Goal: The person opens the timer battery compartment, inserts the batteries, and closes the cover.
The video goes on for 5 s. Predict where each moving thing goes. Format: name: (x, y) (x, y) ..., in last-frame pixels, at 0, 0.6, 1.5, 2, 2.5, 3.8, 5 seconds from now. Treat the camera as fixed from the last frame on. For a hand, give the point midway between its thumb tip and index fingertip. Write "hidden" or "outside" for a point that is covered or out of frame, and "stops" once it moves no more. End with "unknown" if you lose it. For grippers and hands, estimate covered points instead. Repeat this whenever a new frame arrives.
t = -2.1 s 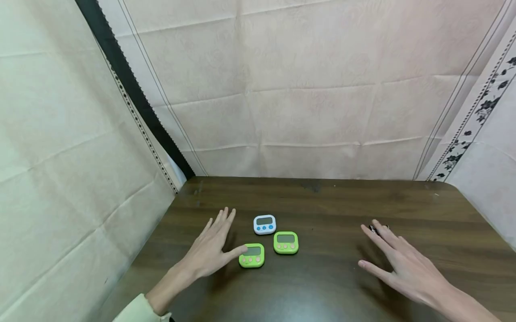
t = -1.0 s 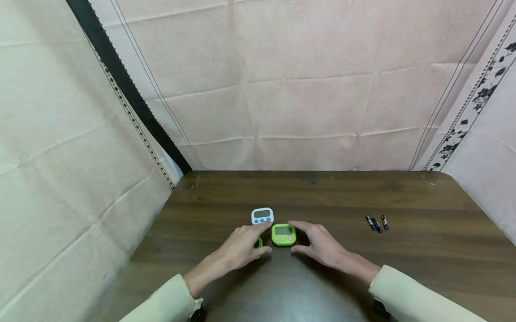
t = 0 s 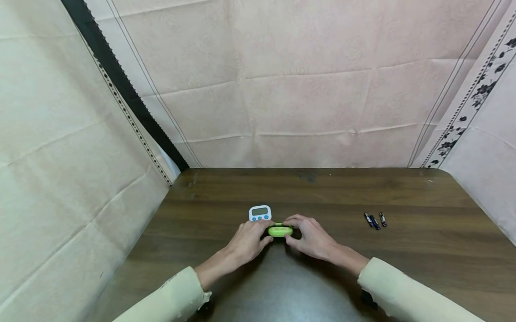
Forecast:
green digital timer: (280, 230) (278, 224) (287, 226) (290, 223) (292, 227) (295, 228) (285, 227)
green battery cover: hidden hidden hidden (299, 224) (303, 227) (308, 226) (329, 230)
left hand: (273, 231) (271, 222) (280, 219) (284, 219) (287, 225) (292, 229) (280, 226)
right hand: (282, 230) (280, 222) (287, 226) (294, 224) (296, 226) (303, 224) (326, 226)

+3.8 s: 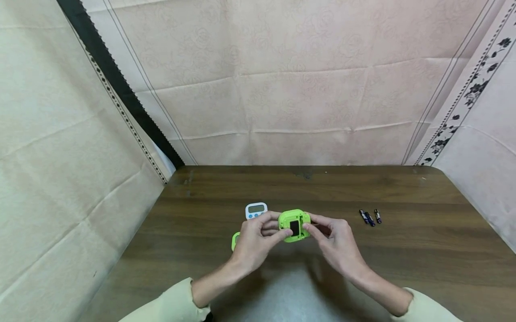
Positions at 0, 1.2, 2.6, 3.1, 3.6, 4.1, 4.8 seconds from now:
green digital timer: (293, 225) (282, 224) (283, 223) (286, 223) (286, 225) (289, 226) (292, 229)
green battery cover: (306, 223) (326, 227) stops
black and blue AAA battery: (377, 216) (377, 216) (377, 216) (377, 216) (377, 214) (377, 213) (361, 203)
left hand: (289, 226) (277, 224) (279, 223) (281, 223) (282, 225) (285, 227) (288, 229)
right hand: (300, 221) (322, 223) (346, 210) (374, 210) (374, 213) (373, 213) (356, 202)

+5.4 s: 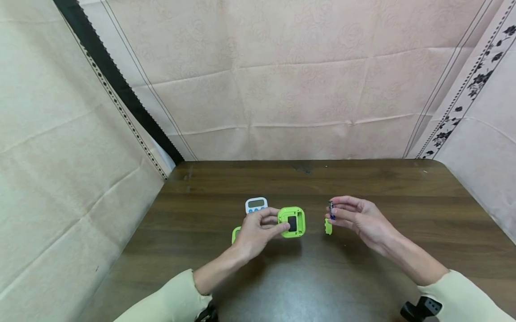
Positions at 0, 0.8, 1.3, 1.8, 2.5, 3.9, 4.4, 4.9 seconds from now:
black and blue AAA battery: (331, 210) (308, 230) (306, 227) (302, 225) stops
right hand: (328, 207) (304, 227) (305, 225) (304, 216) (298, 223) (326, 211) (326, 223) (325, 226)

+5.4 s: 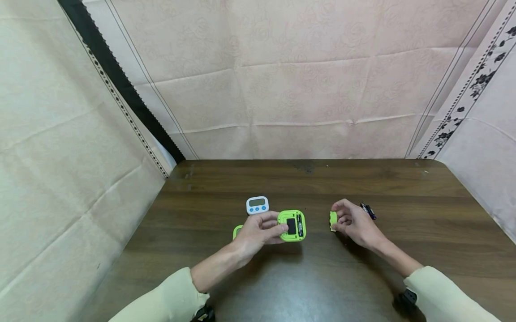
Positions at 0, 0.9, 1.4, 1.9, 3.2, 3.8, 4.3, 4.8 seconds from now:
green digital timer: (292, 225) (294, 223) (295, 225) (295, 224) (296, 224) (299, 226) (298, 225) (303, 223)
green battery cover: (333, 221) (310, 225) (307, 225) (306, 224) (306, 222) (309, 226) (308, 226) hidden
left hand: (286, 223) (289, 221) (291, 223) (290, 222) (292, 222) (294, 225) (295, 223) (294, 215)
right hand: (330, 219) (308, 220) (305, 221) (305, 221) (305, 218) (307, 225) (306, 227) (298, 227)

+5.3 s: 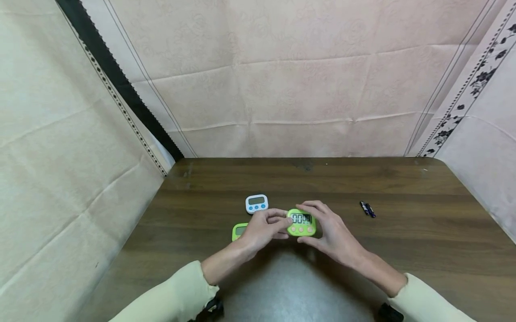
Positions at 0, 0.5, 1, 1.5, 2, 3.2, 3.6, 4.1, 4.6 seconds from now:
green digital timer: (302, 223) (296, 209) (287, 208) stops
white and blue digital timer: (256, 203) (257, 203) (257, 204) (259, 204) (271, 197) (295, 215) (299, 221) (298, 221) (291, 219)
white battery cover: hidden hidden hidden hidden hidden (306, 213) (310, 218) (312, 216) (323, 215)
left hand: (289, 218) (268, 201) (254, 201) (257, 203) (264, 196) (291, 215) (296, 221) (296, 220) (288, 220)
right hand: (296, 224) (294, 211) (286, 209) (273, 202) (265, 197) (300, 214) (304, 216) (308, 216) (318, 211)

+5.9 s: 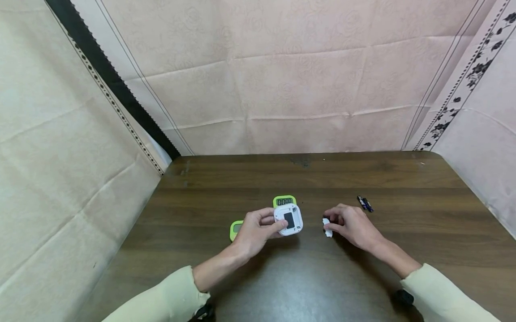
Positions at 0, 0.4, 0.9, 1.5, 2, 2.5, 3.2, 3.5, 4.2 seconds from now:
black and blue AAA battery: (368, 205) (368, 205) (368, 205) (368, 204) (371, 193) (358, 193) (329, 212) (317, 219) (307, 222)
right hand: (323, 221) (342, 199) (362, 202) (363, 204) (366, 193) (355, 189) (324, 210) (315, 217) (305, 217)

